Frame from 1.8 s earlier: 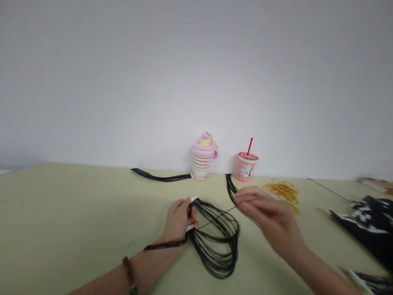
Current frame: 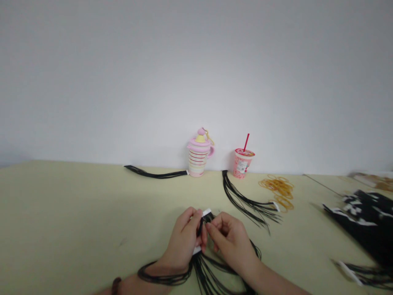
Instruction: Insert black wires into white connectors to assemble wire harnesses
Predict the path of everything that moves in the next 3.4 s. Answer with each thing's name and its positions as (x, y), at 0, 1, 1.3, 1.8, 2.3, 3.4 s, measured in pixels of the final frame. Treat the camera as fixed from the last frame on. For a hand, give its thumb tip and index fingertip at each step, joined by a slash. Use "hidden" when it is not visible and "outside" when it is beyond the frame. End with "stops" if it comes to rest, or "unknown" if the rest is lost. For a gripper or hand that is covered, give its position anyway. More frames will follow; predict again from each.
black wire harness with white connectors: (211, 266) (208, 267) (208, 267) (229, 273) (205, 221) (183, 218)
left hand: (207, 210)/(202, 225) (209, 214)/(206, 229) (208, 211)/(205, 226) (222, 251)/(232, 240) (180, 199)/(182, 199) (149, 182)/(151, 187)
right hand: (207, 223)/(211, 235) (208, 223)/(211, 237) (214, 227)/(211, 221) (216, 212)/(215, 218) (248, 193)/(242, 208) (203, 254)/(210, 221)

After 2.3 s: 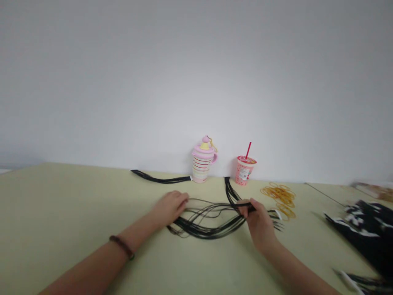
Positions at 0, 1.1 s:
black wire harness with white connectors: (210, 225) (190, 221)
left hand: (186, 204)/(187, 203) (157, 186)/(158, 191)
right hand: (252, 200)/(246, 214) (210, 257)/(215, 225)

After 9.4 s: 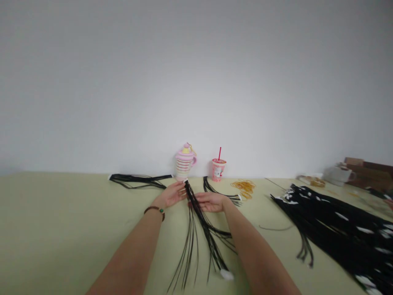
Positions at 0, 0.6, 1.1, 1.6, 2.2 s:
black wire harness with white connectors: (201, 223) (184, 223) (192, 219) (195, 211) (195, 211)
left hand: (184, 182)/(187, 182) (181, 179)/(184, 180) (192, 181)/(196, 181) (195, 184)/(195, 187) (198, 186)/(195, 189)
right hand: (198, 201)/(192, 198) (195, 211)/(194, 206) (201, 202)/(199, 199) (189, 190)/(190, 195) (196, 187)/(197, 188)

